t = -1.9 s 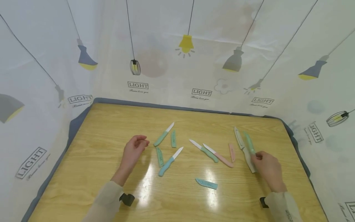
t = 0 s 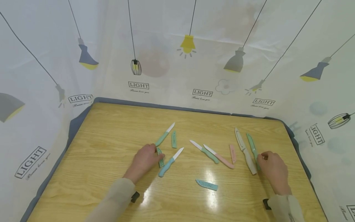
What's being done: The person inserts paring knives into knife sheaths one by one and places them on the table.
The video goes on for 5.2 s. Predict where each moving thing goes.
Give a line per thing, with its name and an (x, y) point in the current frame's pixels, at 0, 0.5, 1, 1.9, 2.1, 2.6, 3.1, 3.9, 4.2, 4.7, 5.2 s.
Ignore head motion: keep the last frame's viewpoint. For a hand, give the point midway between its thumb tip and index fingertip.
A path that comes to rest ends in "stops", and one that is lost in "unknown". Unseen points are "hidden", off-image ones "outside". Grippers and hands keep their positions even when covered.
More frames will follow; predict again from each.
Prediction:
green knife sheath: (160, 157) (161, 157) (160, 154) (159, 144) (159, 143) (158, 144) (160, 145) stops
left hand: (161, 152) (162, 154) (160, 153) (163, 142) (163, 141) (163, 140) (164, 141) stops
right hand: (256, 153) (256, 153) (254, 152) (247, 150) (242, 150) (227, 152) (213, 150) (203, 151) stops

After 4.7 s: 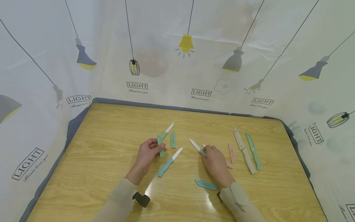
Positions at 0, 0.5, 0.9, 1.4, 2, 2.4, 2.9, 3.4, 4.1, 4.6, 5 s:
green knife sheath: (161, 146) (161, 145) (162, 144) (164, 144) (167, 143) (168, 143) (168, 142) (169, 142) (170, 142) stops
green-handled paring knife: (202, 152) (203, 152) (201, 155) (197, 159) (192, 163) (187, 165) (186, 168) (184, 168) (184, 167) (183, 165) (183, 164)
left hand: (164, 141) (165, 140) (166, 140) (167, 140) (169, 138) (170, 137) (171, 137) (171, 137) (173, 139) stops
right hand: (203, 151) (203, 152) (201, 154) (195, 157) (189, 159) (186, 162) (184, 164) (183, 163) (183, 163) (181, 161) (181, 160)

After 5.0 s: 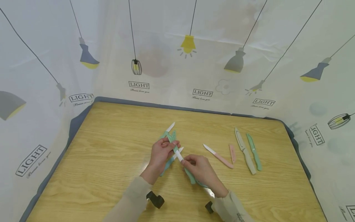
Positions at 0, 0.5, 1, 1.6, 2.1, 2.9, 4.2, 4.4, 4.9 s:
green knife sheath: (172, 143) (174, 144) (175, 144) (176, 145) (175, 145) (176, 146) (187, 144) (197, 141) (222, 139)
green-handled paring knife: (184, 163) (183, 162) (183, 160) (183, 160) (182, 158) (182, 158) (193, 157) (203, 155) (226, 152)
left hand: (175, 139) (177, 139) (178, 141) (178, 141) (177, 140) (178, 141) (175, 142) (169, 141) (158, 140)
right hand: (182, 159) (182, 158) (181, 156) (181, 156) (183, 160) (181, 160) (193, 156) (202, 154) (224, 150)

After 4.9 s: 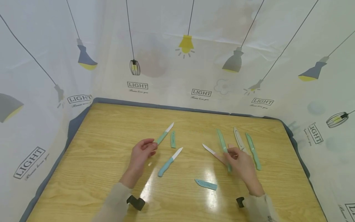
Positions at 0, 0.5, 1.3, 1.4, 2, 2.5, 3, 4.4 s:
green knife sheath: (221, 139) (239, 138) (257, 142) stops
green-handled paring knife: (225, 152) (245, 151) (261, 153) stops
left hand: (157, 140) (148, 140) (142, 141) (142, 141) (145, 140) (149, 140) (160, 139) (176, 137)
right hand: (223, 150) (242, 148) (257, 152) (258, 152) (258, 153) (259, 153) (258, 150) (247, 148)

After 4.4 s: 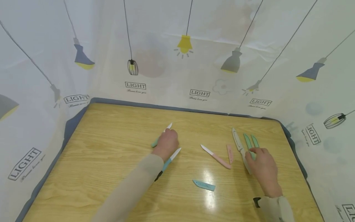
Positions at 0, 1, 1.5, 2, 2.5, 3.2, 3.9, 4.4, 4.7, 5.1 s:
green knife sheath: hidden hidden (173, 135) (166, 140) (160, 144) (155, 147) (147, 147) (139, 148) stops
left hand: (174, 137) (174, 139) (174, 135) (169, 135) (163, 138) (158, 141) (151, 141) (143, 142) stops
right hand: (245, 149) (245, 149) (242, 148) (236, 150) unknown

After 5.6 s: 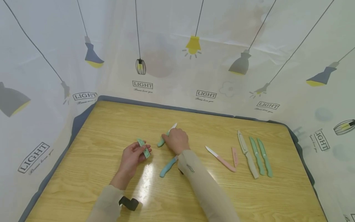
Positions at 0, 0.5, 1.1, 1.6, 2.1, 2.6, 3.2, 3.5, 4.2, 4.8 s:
green knife sheath: (144, 148) (145, 148) (145, 148) (150, 147) (156, 146) (163, 145) (170, 143) (171, 142) stops
green-handled paring knife: (168, 135) (170, 134) (173, 132) (182, 134) (195, 147) (198, 156) (196, 162) (194, 164) (192, 166) (190, 166)
left hand: (148, 142) (149, 142) (149, 142) (154, 141) (160, 141) (167, 139) (172, 137) (174, 136) stops
right hand: (168, 137) (171, 137) (174, 136) (183, 135) (194, 147) (197, 155) (195, 160) (194, 162) (191, 163) (189, 164)

